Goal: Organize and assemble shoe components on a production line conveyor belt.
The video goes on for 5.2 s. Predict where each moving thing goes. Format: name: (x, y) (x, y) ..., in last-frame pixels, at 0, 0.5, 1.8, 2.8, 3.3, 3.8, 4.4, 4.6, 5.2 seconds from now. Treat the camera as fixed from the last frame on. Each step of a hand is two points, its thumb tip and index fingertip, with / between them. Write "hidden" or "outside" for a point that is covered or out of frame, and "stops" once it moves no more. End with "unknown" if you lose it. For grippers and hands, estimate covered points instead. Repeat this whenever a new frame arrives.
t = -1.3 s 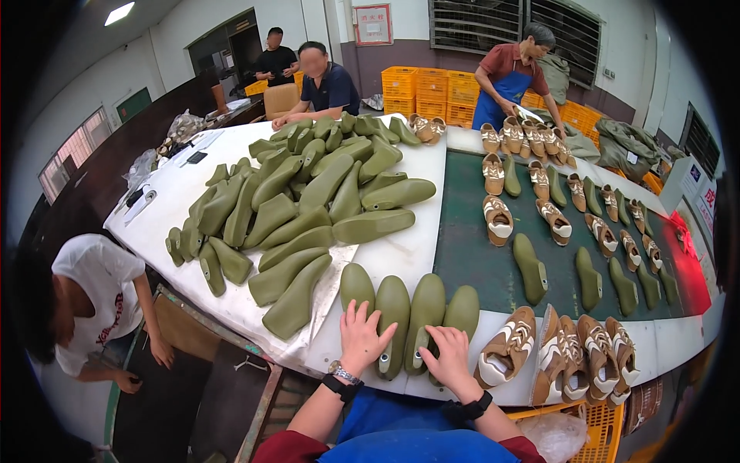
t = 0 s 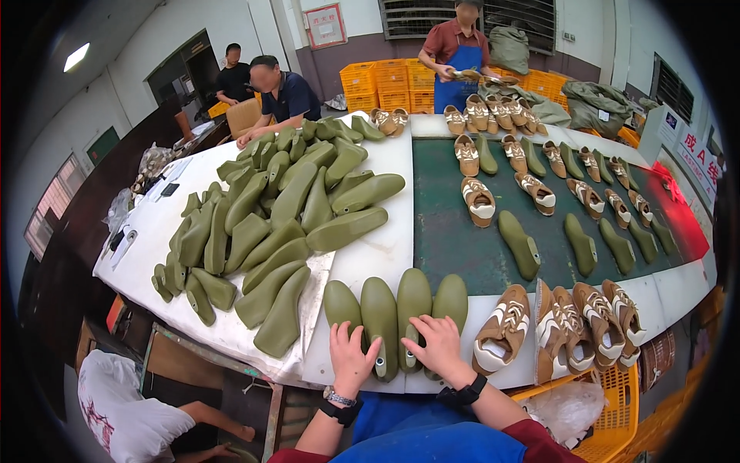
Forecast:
green plastic shoe last: (447, 313) (447, 313) (447, 313) (447, 313) (455, 324) (460, 263) (452, 247) (461, 240) (461, 240)
brown and white sneaker: (503, 330) (503, 330) (503, 330) (503, 330) (503, 330) (503, 330) (503, 330) (503, 330) (502, 311)
left hand: (378, 342)/(359, 328) (377, 341)/(362, 330) (373, 340)/(361, 331) (373, 342)/(361, 332) (373, 344)/(362, 333) (372, 343)/(363, 332) (370, 345)/(359, 333) (365, 339)/(356, 330) (363, 338)/(356, 329)

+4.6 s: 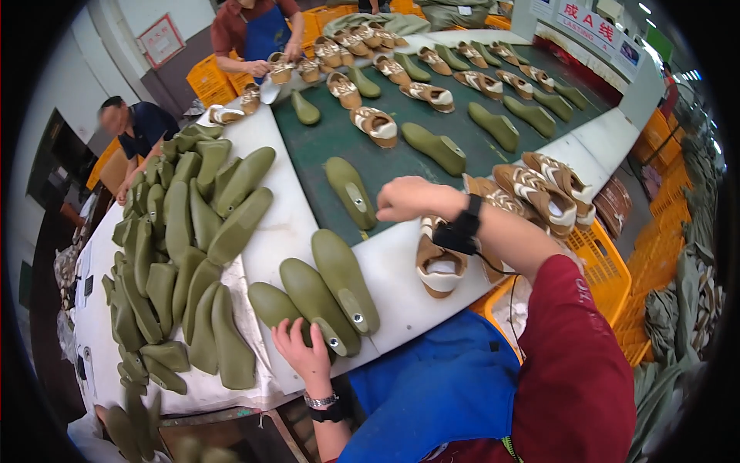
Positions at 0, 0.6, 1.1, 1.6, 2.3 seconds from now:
brown and white sneaker: (441, 256) (432, 232) (327, 188) (319, 170) (183, 149)
left hand: (313, 328)/(300, 323) (310, 328)/(299, 323) (317, 327)/(303, 324) (332, 332)/(310, 326) (329, 324)/(308, 320)
right hand: (383, 219)/(390, 215) (475, 233)/(460, 236) (375, 186)/(361, 195) (325, 183)/(322, 166) unknown

